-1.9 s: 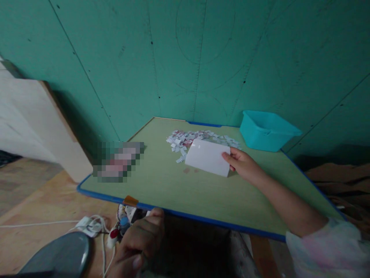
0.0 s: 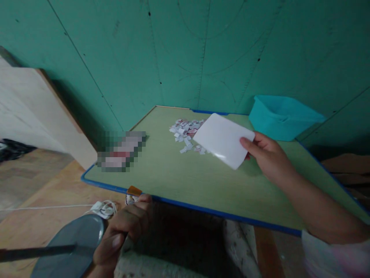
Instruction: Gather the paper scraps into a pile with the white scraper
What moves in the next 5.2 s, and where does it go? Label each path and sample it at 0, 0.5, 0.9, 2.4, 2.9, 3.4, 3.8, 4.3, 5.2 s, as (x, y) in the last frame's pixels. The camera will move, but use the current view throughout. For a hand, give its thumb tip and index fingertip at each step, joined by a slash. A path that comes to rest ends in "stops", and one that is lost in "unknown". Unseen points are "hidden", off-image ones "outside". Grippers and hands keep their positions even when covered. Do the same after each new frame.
white plastic scraper: (224, 140) (221, 150) (231, 136) (230, 135) (235, 128) (220, 138) (220, 140) (225, 136) (211, 147)
right hand: (238, 140)/(238, 143) (234, 144)/(235, 148) (249, 128)/(248, 134) (243, 130)/(244, 129) (250, 125)/(253, 123) (235, 133)/(236, 132) (235, 134)/(237, 132) (240, 130)/(243, 129) (226, 141)/(227, 139)

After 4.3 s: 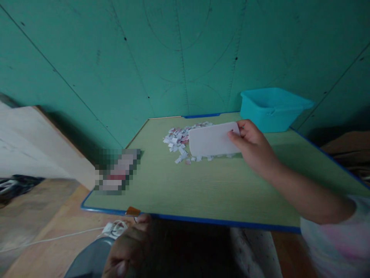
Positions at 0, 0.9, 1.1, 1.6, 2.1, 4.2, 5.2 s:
white plastic scraper: (214, 140) (203, 153) (201, 158) (197, 195) (209, 142) (221, 143) (218, 146)
left hand: (127, 270)/(136, 268) (126, 268)/(141, 267) (127, 268)/(136, 272) (121, 272)/outside (125, 271)/(136, 276) (126, 269)/(135, 274) (131, 272)/outside
right hand: (228, 132)/(230, 130) (215, 146)/(217, 143) (212, 152)/(213, 149) (211, 190)/(211, 186) (222, 137)/(223, 136) (232, 133)/(236, 137) (228, 137)/(230, 140)

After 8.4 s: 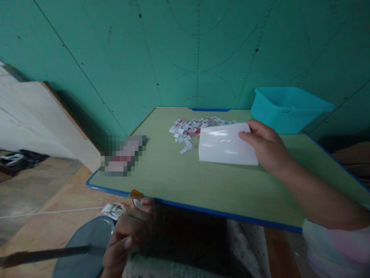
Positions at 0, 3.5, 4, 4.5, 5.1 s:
white plastic scraper: (228, 144) (202, 159) (194, 180) (194, 185) (193, 185)
right hand: (238, 133)/(241, 135) (215, 158)/(218, 159) (210, 174)/(217, 175) (209, 180)/(215, 179) (209, 181)/(212, 179)

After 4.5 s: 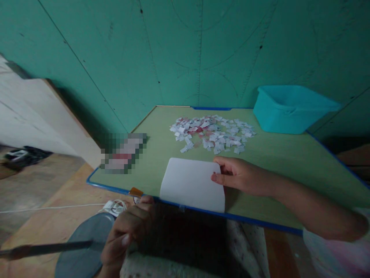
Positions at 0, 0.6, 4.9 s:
white plastic scraper: (194, 184) (193, 185) (214, 140)
right hand: (209, 179)/(215, 179) (209, 181)/(212, 179) (232, 138)/(229, 133)

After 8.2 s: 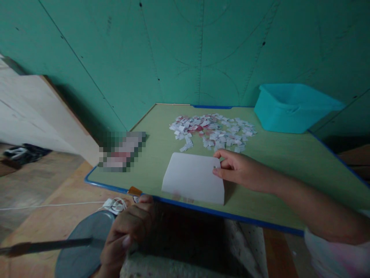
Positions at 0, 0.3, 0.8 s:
white plastic scraper: (194, 177) (193, 182) (191, 185)

